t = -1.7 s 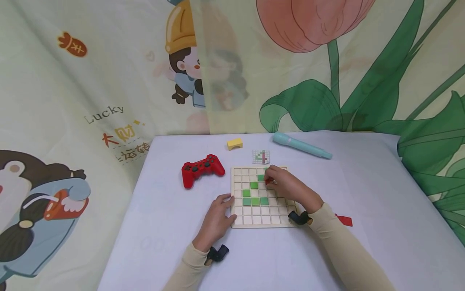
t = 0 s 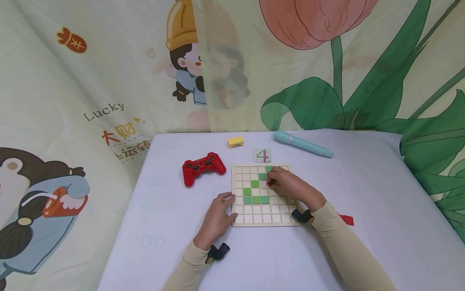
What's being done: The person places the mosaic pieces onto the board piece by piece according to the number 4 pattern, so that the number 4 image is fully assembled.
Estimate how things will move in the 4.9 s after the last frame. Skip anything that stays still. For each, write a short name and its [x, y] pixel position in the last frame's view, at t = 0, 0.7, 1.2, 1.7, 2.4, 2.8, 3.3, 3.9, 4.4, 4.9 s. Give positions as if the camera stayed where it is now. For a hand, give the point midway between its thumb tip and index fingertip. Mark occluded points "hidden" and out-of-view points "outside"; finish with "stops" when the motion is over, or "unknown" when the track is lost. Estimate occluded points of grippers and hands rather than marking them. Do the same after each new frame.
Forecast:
red square mosaic tile: [310, 215] [310, 215] [310, 215] [309, 214] [307, 209] [288, 192] [269, 188] [271, 191] stops
right hand: [269, 188] [272, 184] [308, 206] [305, 219] [302, 213] [284, 198] [266, 193] [268, 197] [269, 197] [273, 194]

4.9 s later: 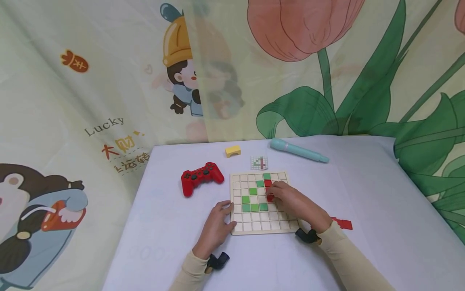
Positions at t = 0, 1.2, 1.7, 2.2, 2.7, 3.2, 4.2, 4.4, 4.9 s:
red square mosaic tile: hidden [316, 228] [308, 222] [272, 204] stops
right hand: [270, 200] [310, 235] [302, 227] [268, 209] [265, 208] [267, 210] [322, 207] [340, 220] [342, 226]

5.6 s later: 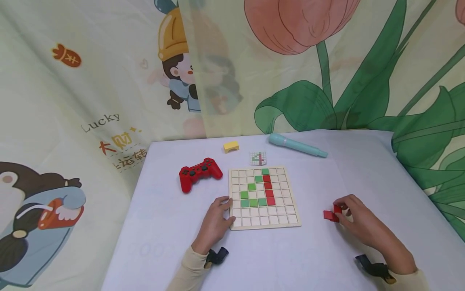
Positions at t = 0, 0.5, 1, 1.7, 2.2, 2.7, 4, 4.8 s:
red square mosaic tile: [337, 209] [286, 198] [270, 206] [272, 209] stops
red square mosaic tile: [328, 215] [328, 215] [328, 215] [328, 215] [328, 215] [328, 215] [275, 216] [275, 219]
right hand: [333, 213] [284, 202] [266, 210] [269, 214] [274, 213] [321, 216] [271, 222] [271, 226]

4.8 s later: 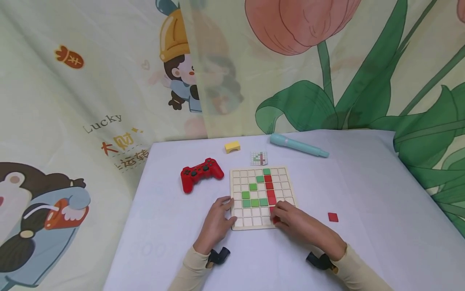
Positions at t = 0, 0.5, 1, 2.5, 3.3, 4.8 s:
red square mosaic tile: [333, 217] [333, 217] [333, 217] [332, 214] [286, 199] [281, 201]

